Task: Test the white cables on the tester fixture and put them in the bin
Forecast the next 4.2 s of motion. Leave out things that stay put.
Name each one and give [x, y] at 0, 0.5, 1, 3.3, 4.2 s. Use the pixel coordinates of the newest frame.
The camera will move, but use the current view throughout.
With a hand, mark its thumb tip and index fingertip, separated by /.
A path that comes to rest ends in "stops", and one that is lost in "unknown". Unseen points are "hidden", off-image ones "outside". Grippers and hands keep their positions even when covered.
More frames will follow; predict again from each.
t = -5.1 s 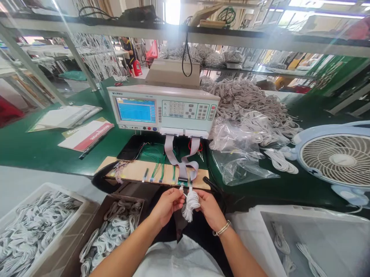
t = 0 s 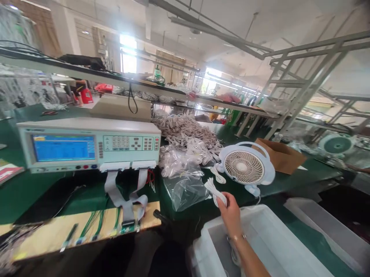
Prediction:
coiled white cable: [216, 192] [127, 264] [120, 263] [129, 245] [126, 258]
right hand: [217, 199]/[219, 195] [137, 257]/[137, 253] [126, 252]/[128, 247] [133, 226]/[132, 233] [133, 235]/[132, 239]

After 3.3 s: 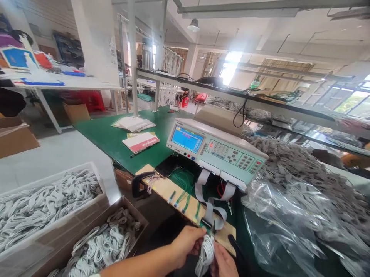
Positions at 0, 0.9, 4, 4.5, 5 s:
coiled white cable: [205, 255] [201, 264] hidden hidden hidden
left hand: [207, 226]/[204, 240] [202, 236]/[206, 255] unknown
right hand: [212, 240]/[206, 243] [211, 249]/[206, 250] outside unknown

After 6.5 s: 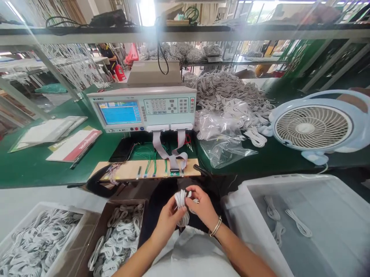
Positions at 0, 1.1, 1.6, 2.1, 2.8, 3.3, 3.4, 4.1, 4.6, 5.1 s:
coiled white cable: [182, 205] [180, 216] [188, 197] [185, 190] [182, 190] [185, 186] [184, 186] [178, 203] hidden hidden
coiled white cable: hidden hidden [199, 208] [194, 200] [193, 197] [195, 196] [192, 193] [189, 209] [172, 200] [181, 205]
left hand: [186, 208]/[185, 194] [181, 202]/[182, 199] [179, 191]/[179, 190] [175, 187]/[173, 185] [175, 177]/[176, 182] [172, 172]/[179, 177] [172, 171]/[180, 176] [176, 190]/[176, 179] [174, 207]/[177, 197] [180, 194]/[182, 192]
right hand: [187, 199]/[187, 191] [182, 206]/[179, 193] [185, 185]/[186, 185] [183, 178]/[183, 180] [184, 184]/[184, 182] [185, 178]/[182, 178] [184, 177]/[181, 178] [177, 190]/[177, 196] [172, 184]/[170, 189] [183, 195]/[182, 191]

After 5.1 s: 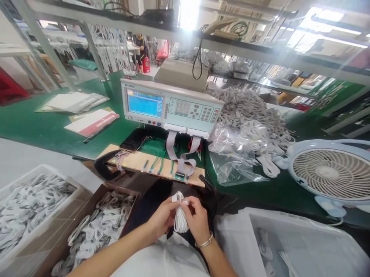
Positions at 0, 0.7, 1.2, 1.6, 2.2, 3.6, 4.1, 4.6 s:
coiled white cable: [180, 213] [180, 207] [177, 203] [178, 200] [178, 196] hidden hidden hidden
left hand: [181, 202]/[183, 199] [180, 188]/[181, 191] [179, 183]/[177, 188] [180, 182]/[180, 186] [180, 174]/[184, 182] unknown
right hand: [184, 203]/[184, 199] [186, 190]/[184, 189] [188, 188]/[186, 187] [192, 190]/[191, 189] [186, 182]/[185, 185] [254, 246]/[253, 246] [269, 243]/[268, 248] [294, 247]/[298, 236]

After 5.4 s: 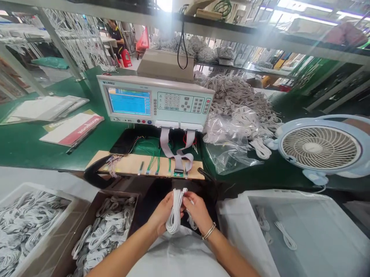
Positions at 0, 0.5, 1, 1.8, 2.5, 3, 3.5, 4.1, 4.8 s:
coiled white cable: [175, 211] [187, 204] [192, 207] [185, 196] [186, 196] [185, 193] [181, 195] hidden hidden
coiled white cable: [193, 221] [198, 219] [199, 211] [201, 199] [202, 207] [197, 203] [192, 199] [177, 204] [178, 207]
left hand: [177, 193]/[180, 195] [185, 200]/[187, 198] [195, 216]/[199, 201] [180, 179]/[178, 186] [181, 179]/[181, 185] [178, 174]/[185, 181] [179, 175]/[185, 180] [153, 205]/[154, 203] [185, 205]/[178, 199]
right hand: [183, 198]/[180, 194] [193, 198]/[192, 193] [191, 186]/[189, 189] [192, 186]/[190, 183] [197, 188]/[194, 187] [188, 182]/[183, 183] [187, 183]/[182, 187] [168, 199]/[167, 197] [184, 200]/[184, 191]

